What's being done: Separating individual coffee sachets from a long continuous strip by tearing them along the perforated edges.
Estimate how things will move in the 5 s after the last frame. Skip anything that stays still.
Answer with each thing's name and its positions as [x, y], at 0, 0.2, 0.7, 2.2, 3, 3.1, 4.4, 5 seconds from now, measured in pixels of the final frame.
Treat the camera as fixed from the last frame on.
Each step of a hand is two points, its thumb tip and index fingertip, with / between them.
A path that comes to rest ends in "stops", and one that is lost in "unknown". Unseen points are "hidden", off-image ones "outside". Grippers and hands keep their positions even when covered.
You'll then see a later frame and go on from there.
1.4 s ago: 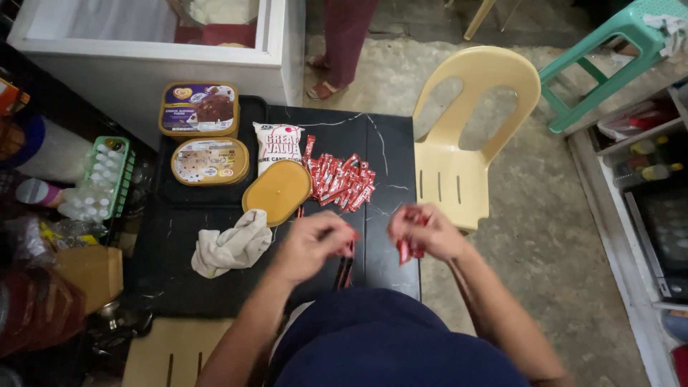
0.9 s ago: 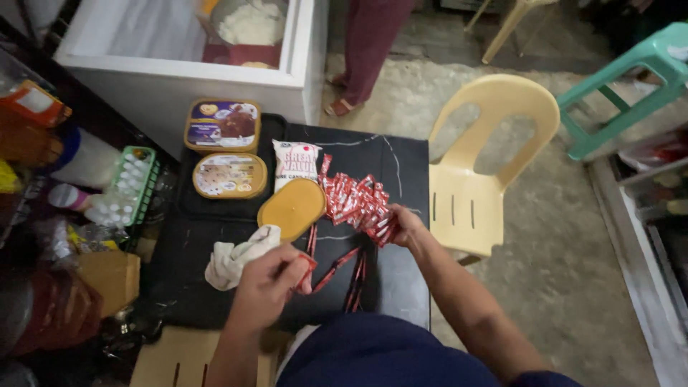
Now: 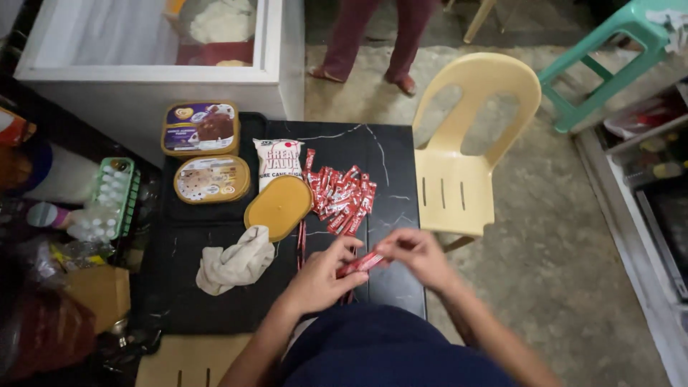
long strip of red coffee sachets: [361, 264] [371, 255] [360, 269] [356, 251] [363, 267] [368, 275] [348, 265] [364, 263]
bunch of red coffee sachets: hidden hidden hidden hidden [434, 214] [432, 216] [406, 238] [406, 234]
left hand: [363, 275]/[359, 247] [360, 269]/[360, 269] [367, 277]/[360, 274] [368, 263]/[353, 236] [352, 279]/[357, 272] [358, 287]/[361, 278] [354, 261]/[354, 263] [353, 282]/[355, 263]
right hand: [382, 248]/[379, 251] [415, 236]/[413, 236] [380, 279]/[378, 271] [366, 248]/[368, 253] [411, 225]/[408, 225] [397, 229]/[389, 227] [380, 234]/[377, 242] [384, 244]/[390, 255]

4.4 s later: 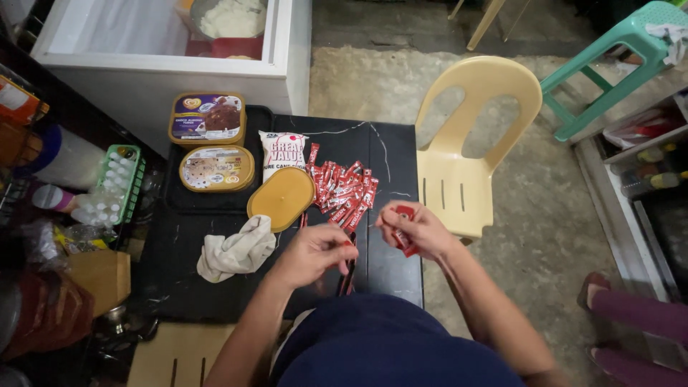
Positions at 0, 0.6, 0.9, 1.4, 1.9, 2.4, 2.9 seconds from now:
long strip of red coffee sachets: [347, 256] [363, 255] [345, 257] [359, 257] [364, 267] [348, 253] [353, 252]
bunch of red coffee sachets: [405, 231] [405, 227] [410, 222] [404, 227] [398, 232] [392, 237] [392, 241]
left hand: [354, 252]/[353, 254] [352, 272]/[355, 254] [342, 270]/[344, 259] [350, 260]/[349, 258] [360, 275]/[356, 273] [354, 237]/[354, 239] [365, 269]/[357, 237]
right hand: [380, 226]/[376, 234] [383, 237]/[389, 247] [388, 231]/[392, 242] [369, 241]/[364, 232] [369, 276]/[368, 276] [375, 228]/[374, 235] [369, 238]/[375, 245]

